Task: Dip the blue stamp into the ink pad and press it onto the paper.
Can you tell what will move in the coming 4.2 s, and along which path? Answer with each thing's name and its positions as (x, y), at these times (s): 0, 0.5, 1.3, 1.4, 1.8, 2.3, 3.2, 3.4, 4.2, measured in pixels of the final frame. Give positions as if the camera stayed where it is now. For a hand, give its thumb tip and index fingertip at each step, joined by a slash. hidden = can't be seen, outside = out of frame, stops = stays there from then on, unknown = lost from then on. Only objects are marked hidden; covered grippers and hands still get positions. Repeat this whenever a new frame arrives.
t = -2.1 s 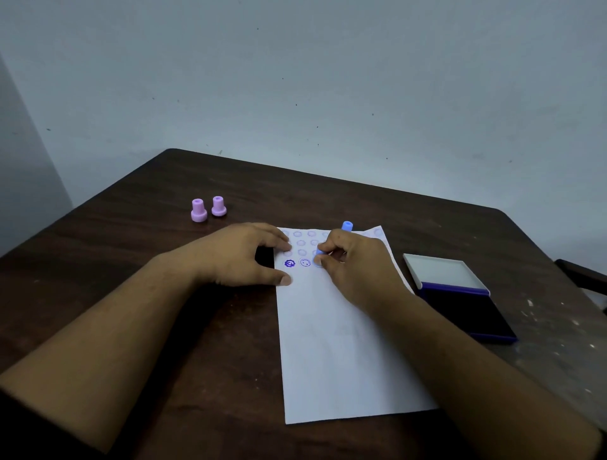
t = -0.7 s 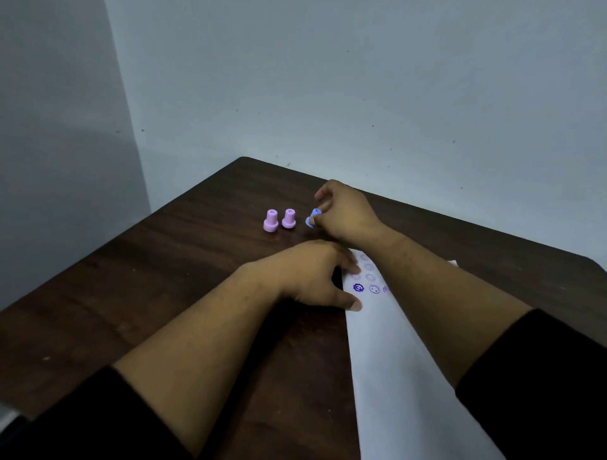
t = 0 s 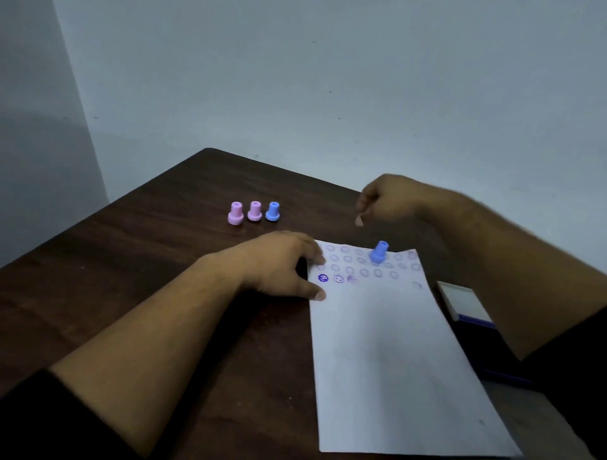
blue stamp: (379, 251) (394, 249) (387, 292) (389, 292) (472, 284) (497, 337) (492, 338) (491, 337) (469, 264)
small blue stamp cap: (377, 259) (388, 255) (379, 289) (381, 289) (368, 274) (326, 238) (328, 243) stops
left hand: (323, 291)/(325, 256) (323, 292)/(327, 256) (385, 301)/(388, 280) (384, 300)/(387, 282) (369, 286)/(370, 271) (331, 246)/(330, 234) (332, 253)/(332, 238) (331, 252)/(331, 239) (334, 254)/(331, 244)
right hand: (359, 224)/(361, 216) (401, 253)/(388, 250) (395, 293)/(384, 295) (398, 293)/(387, 291) (481, 286)/(476, 271) (494, 338)/(508, 331) (486, 341)/(499, 333) (487, 337)/(497, 330) (480, 268)/(460, 260)

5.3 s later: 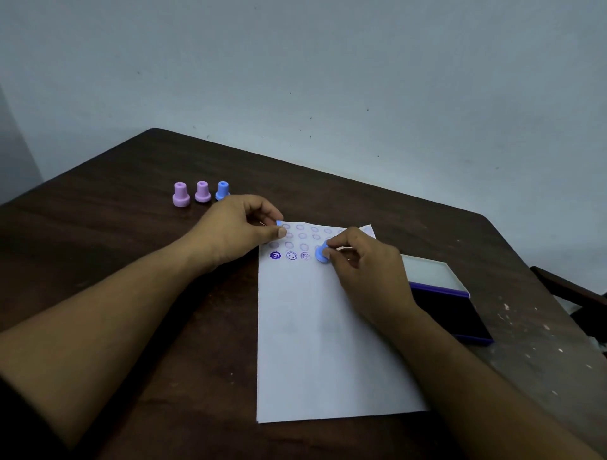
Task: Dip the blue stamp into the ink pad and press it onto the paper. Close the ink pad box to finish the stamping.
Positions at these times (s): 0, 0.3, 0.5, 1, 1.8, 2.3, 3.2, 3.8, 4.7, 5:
blue stamp: (323, 252) (324, 255) (323, 256) (324, 256) (324, 256) (379, 213) (323, 234) (315, 238) (268, 218) (248, 224)
small blue stamp cap: (280, 224) (279, 224) (279, 224) (279, 225) (282, 225) (282, 225) (311, 230) (307, 234) (266, 224) (249, 231)
left hand: (282, 230)/(279, 221) (283, 231)/(279, 222) (283, 231)/(279, 221) (283, 232)/(279, 222) (284, 233)/(281, 224) (284, 233)/(282, 224) (308, 244)/(308, 222) (303, 246)/(303, 228) (266, 230)/(272, 209) (248, 229)/(249, 223)
right hand: (331, 251)/(329, 251) (332, 253)/(330, 255) (331, 252)/(328, 252) (330, 253)/(330, 256) (327, 255)/(332, 255) (387, 216)/(384, 210) (326, 238)/(327, 225) (319, 245)/(320, 233) (423, 250)/(434, 241) (455, 280)/(476, 289)

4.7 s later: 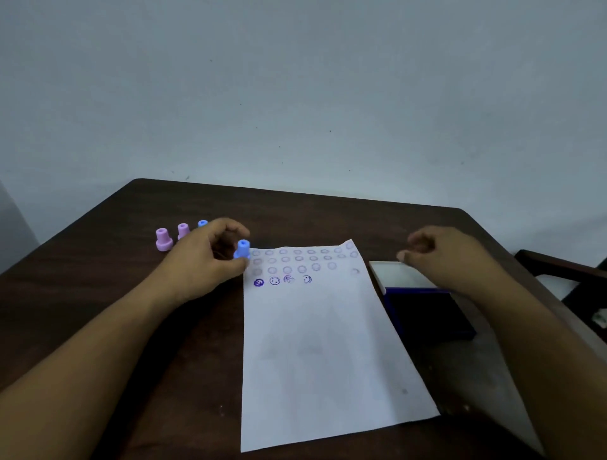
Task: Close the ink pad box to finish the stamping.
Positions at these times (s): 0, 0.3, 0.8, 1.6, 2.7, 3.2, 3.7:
blue stamp: (243, 249) (228, 258) (222, 263) stops
small blue stamp cap: (241, 256) (229, 265) (228, 269) (226, 278) (226, 278) (226, 278) hidden
purple ink pad box with white lid: (421, 299) (421, 298) (427, 294) (444, 273) (392, 321) (396, 326) hidden
left hand: (244, 261)/(246, 240) (228, 262)/(229, 256) (231, 267)/(230, 257) (318, 386)/(321, 361) (322, 399)/(330, 373) (319, 404)/(328, 378) unknown
right hand: (396, 255)/(406, 245) (434, 278)/(454, 284) (452, 287)/(454, 289) (455, 259)/(447, 253) (420, 311)/(408, 305) (404, 312)/(409, 318) unknown

